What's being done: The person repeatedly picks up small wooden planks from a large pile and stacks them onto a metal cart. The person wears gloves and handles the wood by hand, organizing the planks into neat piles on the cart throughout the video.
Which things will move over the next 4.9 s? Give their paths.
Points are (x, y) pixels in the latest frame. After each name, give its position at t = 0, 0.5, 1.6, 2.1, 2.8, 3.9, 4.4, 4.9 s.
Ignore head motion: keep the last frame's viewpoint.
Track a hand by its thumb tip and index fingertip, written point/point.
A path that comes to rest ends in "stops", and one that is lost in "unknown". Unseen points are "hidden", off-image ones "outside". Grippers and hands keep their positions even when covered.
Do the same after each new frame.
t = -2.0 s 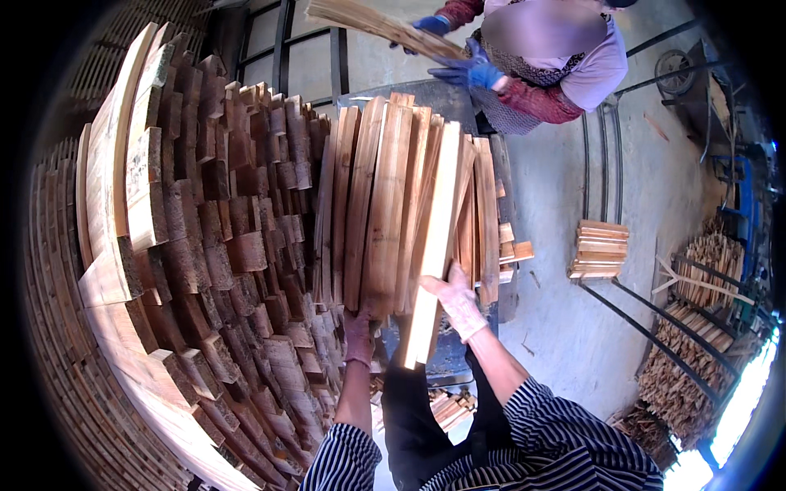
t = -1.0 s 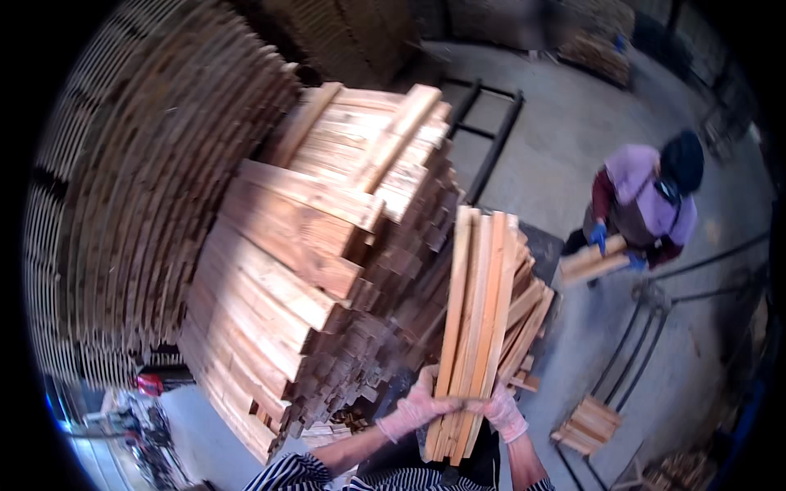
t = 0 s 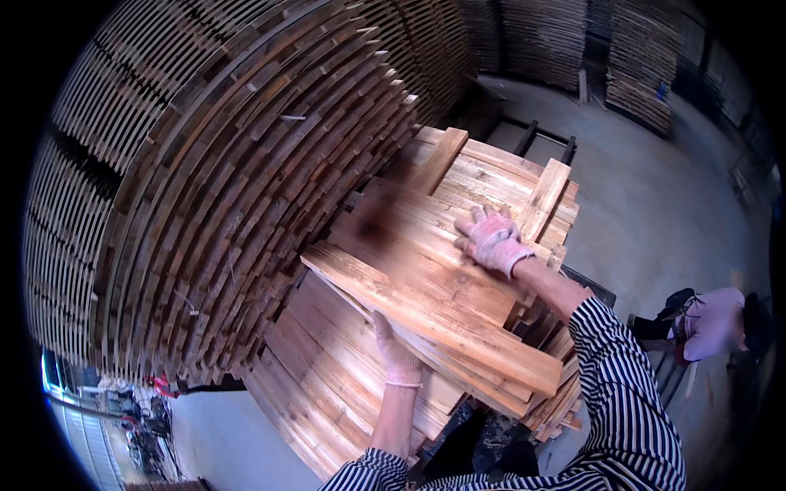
bundle of narrow wooden planks: (424, 331) (440, 277) (436, 252) (465, 251) (468, 210) stops
left hand: (377, 315)/(390, 299) (400, 257)/(422, 245) (400, 233)/(428, 218) (418, 215)/(444, 205) (489, 224)/(455, 191) (272, 422)/(287, 424) (332, 392)/(302, 378) outside
right hand: (450, 249)/(454, 225) (463, 205)/(461, 188) (421, 245)/(426, 214) (468, 172)/(461, 162) (481, 153)/(477, 143) (486, 141)/(486, 129) (516, 297)/(543, 261) (527, 355)/(553, 339)

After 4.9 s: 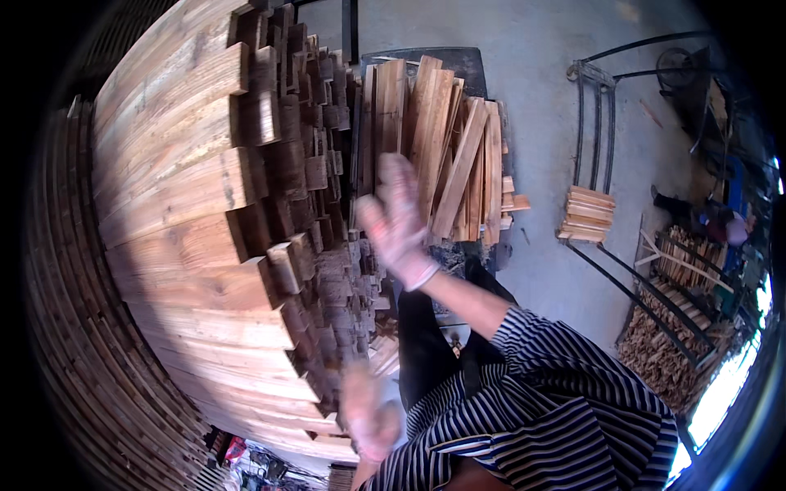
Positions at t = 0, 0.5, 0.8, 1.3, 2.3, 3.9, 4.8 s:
pair of wooden spacer planks: (427, 135) (436, 132) (461, 159) (494, 197) (508, 192) (192, 142) (189, 170)
pair of wooden spacer planks: (388, 123) (402, 128) (428, 142) (412, 140) (482, 222) (296, 352) (294, 358)
left hand: (402, 427)/(403, 419) (404, 196)/(383, 179) (435, 205)/(418, 193) (440, 194)/(398, 173) (526, 305)/(471, 268) (314, 410)/(272, 399) (186, 354)/(162, 354)
right hand: (359, 205)/(394, 152) (425, 177)/(453, 164) (454, 192)/(456, 173) (498, 234)/(494, 226) (507, 293)/(509, 234) (237, 47)/(188, 82) (121, 179)/(104, 177)

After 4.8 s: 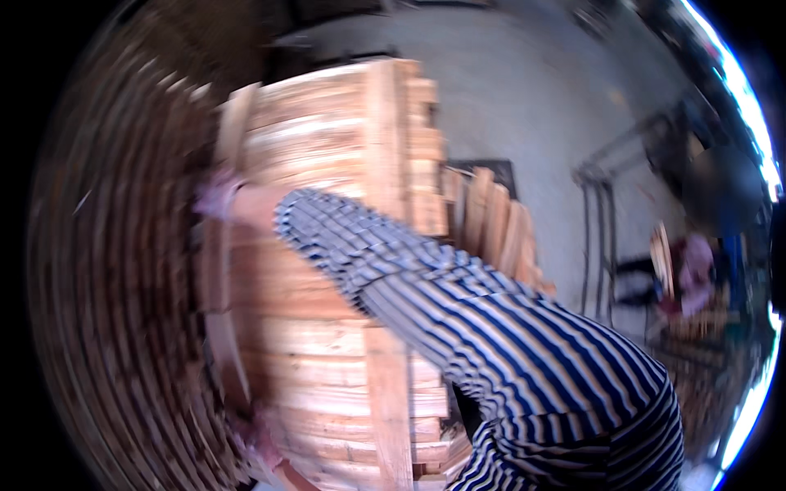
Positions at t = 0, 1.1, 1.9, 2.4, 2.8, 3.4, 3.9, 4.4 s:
small bunch of wooden planks: hidden (481, 238) (526, 317) (400, 472) (354, 473) (337, 478) (339, 471) (342, 481)
single wooden plank: hidden (503, 250) (511, 241) (374, 454) (300, 347) (319, 347) (301, 365) (335, 465)
left hand: (254, 406)/(222, 403) (486, 280)/(464, 265) (558, 342)/(501, 328) (378, 456)/(352, 438) (323, 462)/(306, 475) (300, 478)/(287, 487) (301, 481)/(287, 487) (304, 488)/outside
right hand: (223, 217)/(201, 208) (490, 264)/(507, 265) (540, 347)/(526, 332) (421, 457)/(343, 415) (318, 346)/(269, 318) (327, 489)/(304, 476) (311, 371)/(273, 348) (315, 465)/(287, 441)

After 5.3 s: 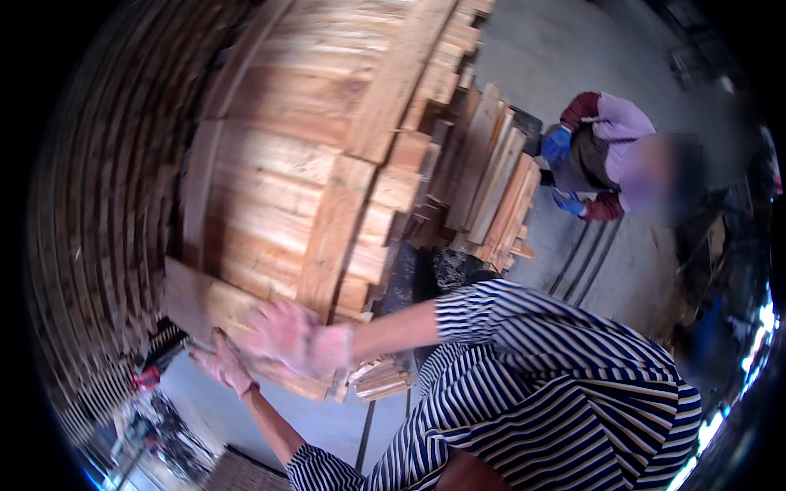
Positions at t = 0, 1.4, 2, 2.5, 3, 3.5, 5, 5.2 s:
bundle of wide wooden planks: hidden (446, 150) (448, 164) (450, 229) (427, 177) (278, 311) (273, 271) (278, 293)
bunch of pale wooden planks: hidden (489, 145) (501, 153) (494, 218) (533, 147) (327, 83) (284, 106) (284, 106)
left hand: (209, 332)/(188, 342) (429, 205)/(426, 206) (444, 183)/(445, 182) (472, 265)/(453, 261) (454, 203)/(418, 162) (238, 356)/(253, 285) (239, 301)/(258, 272) (228, 316)/(250, 276)
right hand: (268, 366)/(245, 332) (465, 167)/(488, 171) (468, 180)/(485, 186) (484, 228)/(471, 232) (510, 212)/(480, 157) (318, 91)/(315, 46) (247, 302)/(235, 255) (272, 255)/(252, 210)

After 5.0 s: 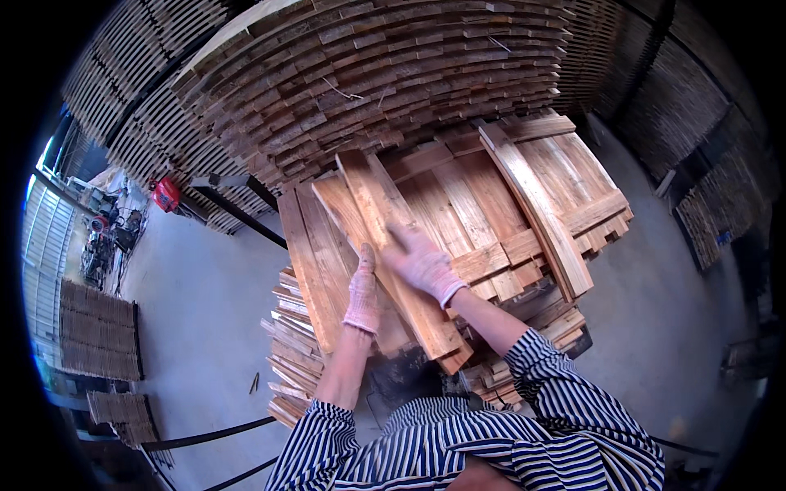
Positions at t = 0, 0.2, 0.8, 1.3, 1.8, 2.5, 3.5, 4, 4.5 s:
bundle of wide wooden planks: (393, 258) (380, 271) (353, 245) (400, 239) stops
bundle of light wooden planks: hidden hidden hidden hidden hidden hidden hidden (573, 342) (542, 334)
left hand: (364, 246)/(383, 248) (351, 243)/(382, 244) (352, 243)/(379, 243) (303, 237)/(286, 248) (289, 234)/(284, 245) (294, 235)/(296, 245) (373, 246)/(359, 216) (458, 285)/(453, 254) (484, 351)/(477, 353)
right hand: (381, 251)/(394, 224) (409, 249)/(420, 217) (375, 280)/(378, 238) (442, 215)/(447, 197) (425, 210)/(436, 194) (451, 195)/(461, 182) (460, 310)/(489, 277) (457, 332)/(485, 309) (516, 340)/(531, 360)

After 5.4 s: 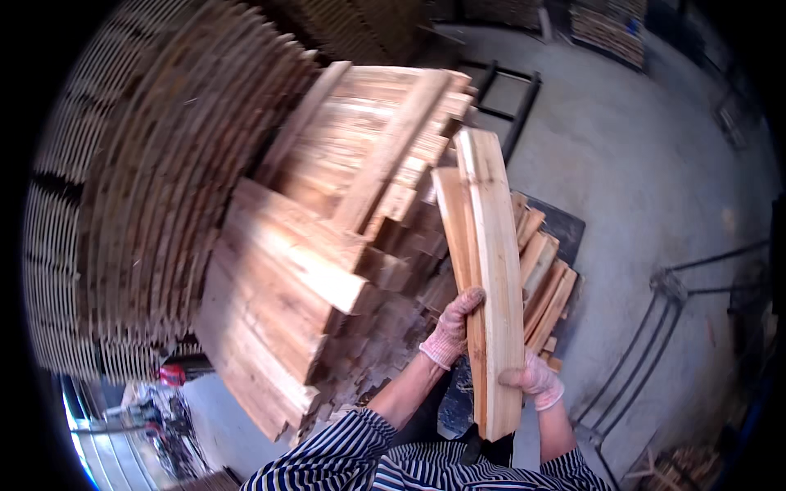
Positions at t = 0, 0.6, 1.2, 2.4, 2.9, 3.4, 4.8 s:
bundle of light wooden planks: (481, 282) (280, 272) (301, 234) (346, 162) hidden hidden hidden
bundle of tan wooden planks: hidden hidden hidden (519, 269) (520, 293) (521, 297) (509, 337)
left hand: (475, 293)/(497, 285) (252, 258)/(291, 238) (267, 213)/(297, 195) (298, 210)/(284, 187) (467, 344)/(458, 349) (510, 356)/(502, 350) (485, 373)/(471, 356)
right hand: (500, 381)/(488, 341) (330, 182)/(336, 160) (314, 170)/(321, 149) (353, 258)/(363, 250) (505, 307)/(530, 310) (526, 313)/(527, 315) (514, 359)/(499, 362)

